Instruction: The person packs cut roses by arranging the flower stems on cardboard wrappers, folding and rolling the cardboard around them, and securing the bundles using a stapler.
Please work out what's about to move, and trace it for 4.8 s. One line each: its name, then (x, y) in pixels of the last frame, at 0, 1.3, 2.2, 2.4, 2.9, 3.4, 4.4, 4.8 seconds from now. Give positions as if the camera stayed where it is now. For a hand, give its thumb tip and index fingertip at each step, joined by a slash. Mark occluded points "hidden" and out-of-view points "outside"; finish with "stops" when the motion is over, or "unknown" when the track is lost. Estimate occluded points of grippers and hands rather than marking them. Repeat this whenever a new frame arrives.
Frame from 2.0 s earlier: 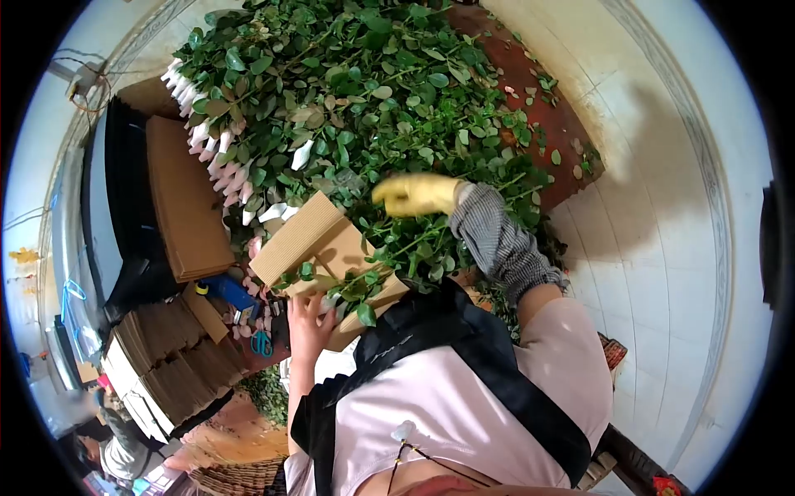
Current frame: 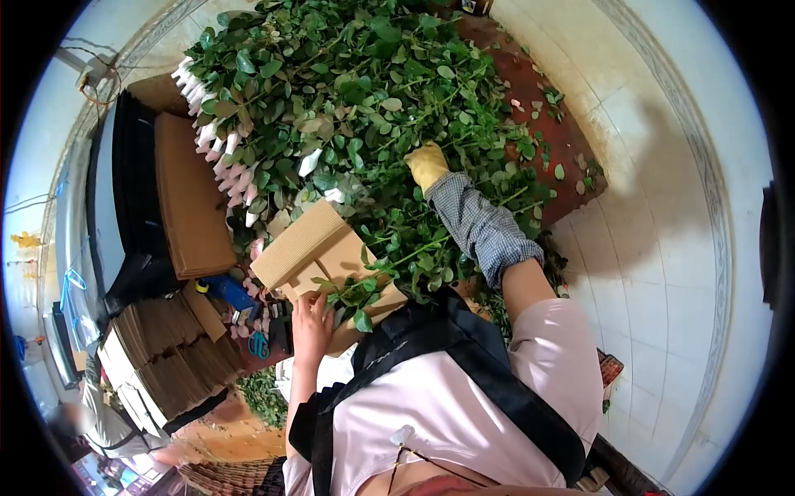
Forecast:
pink rose with leafy stem: (370, 180) (347, 271) (347, 281) stops
pink rose with leafy stem: hidden hidden (344, 135) (348, 123) (335, 267) (340, 274) stops
pink rose with leafy stem: hidden hidden hidden hidden hidden hidden (299, 274) (315, 269)
white mesh bud sleeve: hidden hidden (311, 163) (310, 151) (299, 280) (308, 291) stops
left hand: (327, 312)/(321, 295) (329, 311)/(322, 296) (327, 311)/(322, 297) (327, 311)/(320, 295) (329, 313)/(312, 292) stops
right hand: (406, 160)/(400, 156) (417, 224)/(413, 219) (414, 124)/(405, 115) (417, 97)/(409, 89) (401, 229)/(398, 229) (381, 164)/(370, 149) (410, 226)/(397, 219) (401, 219)/(391, 208)

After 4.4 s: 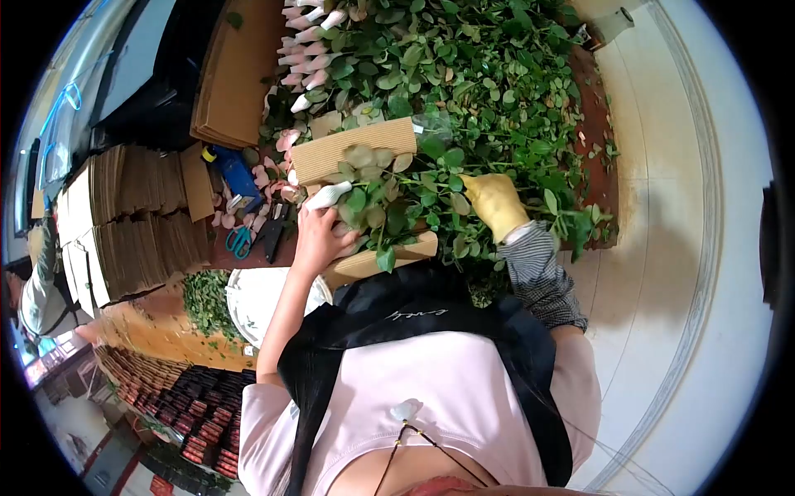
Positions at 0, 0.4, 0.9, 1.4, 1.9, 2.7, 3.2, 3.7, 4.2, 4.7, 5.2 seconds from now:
pink rose with leafy stem: (375, 206) (375, 206) (375, 206) (375, 206) (375, 206) (375, 206) (364, 200) stops
pink rose with leafy stem: (368, 180) (377, 183) (384, 175) (365, 178) (365, 178) (365, 178) (365, 178) (365, 178) (368, 165) stops
white mesh bud sleeve: (327, 196) (337, 197) (343, 185) (327, 193) (327, 193) (327, 193) (327, 193) (327, 193) (334, 183) (321, 189) (290, 203)
white mesh bud sleeve: hidden hidden hidden hidden (325, 193) hidden hidden (319, 187) (272, 204) hidden hidden
left hand: (350, 233)/(340, 204) (349, 231)/(339, 204) (349, 231)/(339, 201) (340, 235)/(334, 204) (338, 248)/(331, 246) (332, 225)/(324, 226) (333, 205)/(321, 207) (323, 202)/(314, 197) (262, 215)/(266, 217) (287, 214)/(288, 216) (338, 199)/(330, 203)
right hand: (472, 188)/(462, 175) (460, 177)/(456, 164) (462, 185)/(458, 171) (467, 182)/(463, 158) (374, 240)/(358, 231) (372, 216)/(375, 219) (372, 199)/(374, 200) (373, 191)/(376, 190) (371, 188)/(375, 185) (370, 185)/(376, 180) (369, 184)/(371, 178)

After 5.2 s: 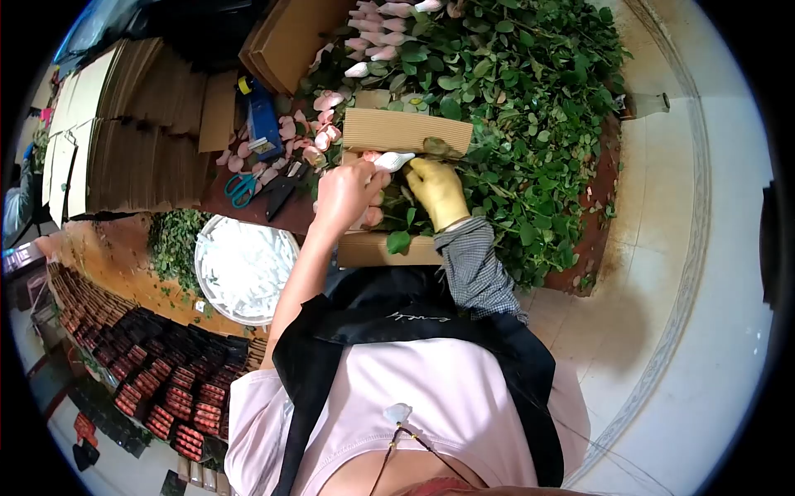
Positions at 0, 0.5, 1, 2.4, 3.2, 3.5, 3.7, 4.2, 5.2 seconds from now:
pink rose with leafy stem: (424, 156) (410, 159) (410, 159) (410, 159) (410, 159) (410, 159) (410, 159) (406, 163) (399, 177)
left hand: (380, 176)/(368, 178) (199, 267)/(182, 271) (393, 251)/(380, 229) (345, 201)/(345, 195) (374, 226)/(375, 208) (373, 225)/(376, 207) (374, 225)/(377, 207) (382, 184)/(363, 159) (282, 179)/(282, 170)
right hand: (408, 172)/(410, 167) (407, 182)/(408, 166) (419, 193)/(409, 170) (385, 225)/(387, 200) (386, 192)/(392, 185) (394, 189)/(398, 178) (390, 184)/(401, 172) (395, 186)/(400, 179) (390, 183)/(385, 155)

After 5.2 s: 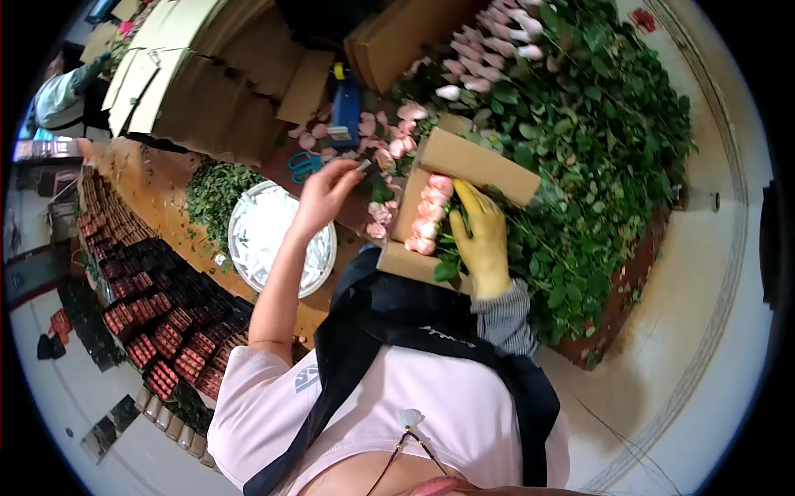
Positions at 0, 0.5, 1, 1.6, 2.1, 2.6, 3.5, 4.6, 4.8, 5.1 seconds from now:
corrugated cardboard wrapper: (457, 208) (457, 208) (457, 208) (457, 208) (473, 223) (467, 212) (456, 216) stops
small cardboard strip: hidden (305, 84) (340, 150) (440, 213) (442, 219) (441, 216) hidden hidden hidden hidden
left hand: (355, 173)/(356, 164) (314, 108)/(284, 91) (353, 159)/(344, 128) (435, 245)/(454, 201) (429, 241)/(451, 201) (431, 231)/(452, 202) (425, 247)/(449, 210) (347, 195)/(338, 181) (345, 189)/(335, 167) (353, 201)/(355, 188)
right hand: (456, 210)/(459, 183) (461, 235)/(470, 209) (469, 249)/(483, 218) (439, 215)/(448, 222) (459, 306)/(454, 284) (454, 269)/(467, 249) (469, 194)/(472, 179) (443, 224)/(440, 206) stops

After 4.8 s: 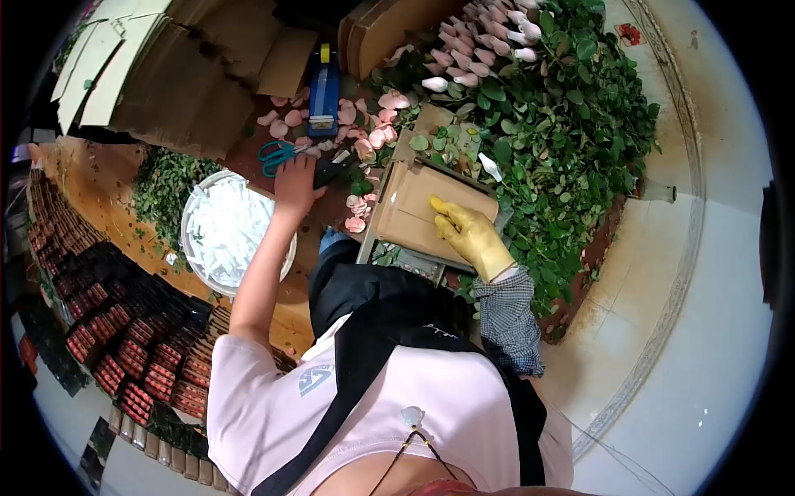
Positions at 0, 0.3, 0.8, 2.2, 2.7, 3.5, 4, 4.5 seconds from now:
black stapler: (325, 171) (329, 182) (375, 212) (353, 235) (364, 194) (353, 167) (487, 272) (481, 260)
left hand: (323, 182)/(312, 158) (341, 198)/(338, 183) (365, 232)/(362, 207) (332, 232)/(338, 220) (362, 194)/(368, 201) (361, 203)/(346, 174) (455, 249)/(476, 212) (445, 241)/(458, 227)
right hand: (438, 220)/(435, 203) (440, 218)/(436, 202) (442, 218)/(437, 200) (439, 217)/(438, 199) (440, 217)/(437, 201) (436, 249)/(436, 220) (484, 294)/(491, 295) (473, 286)/(473, 283)

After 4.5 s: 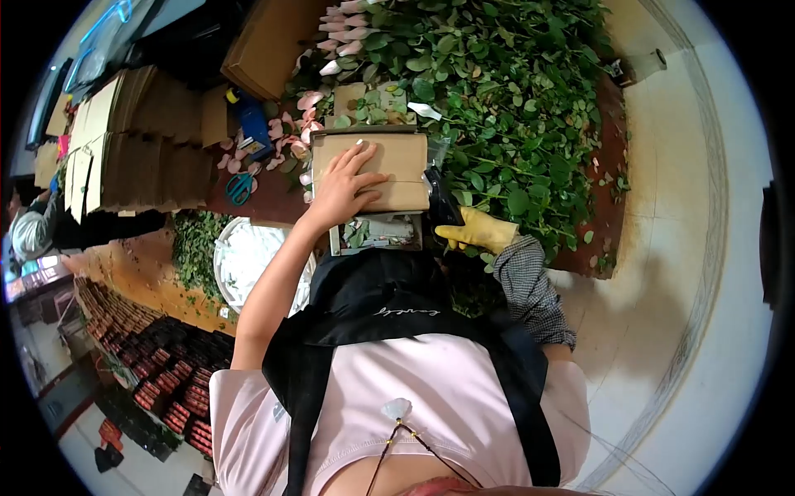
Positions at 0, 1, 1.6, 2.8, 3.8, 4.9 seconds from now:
black stapler: (443, 202) (467, 209) (274, 197) (257, 192) hidden (299, 190)
strip of clear tape: hidden hidden hidden hidden (258, 186) (452, 194)
left hand: (376, 194)/(383, 176) (320, 214)/(321, 195) (278, 212)/(259, 191) (248, 209)/(245, 200) (274, 156)/(279, 168) (431, 207)/(443, 159)
right hand: (436, 231)/(442, 229) (455, 228)/(442, 222) (241, 171)/(240, 148) (364, 205)/(392, 209) (243, 210)/(250, 208) (461, 221)/(451, 232)

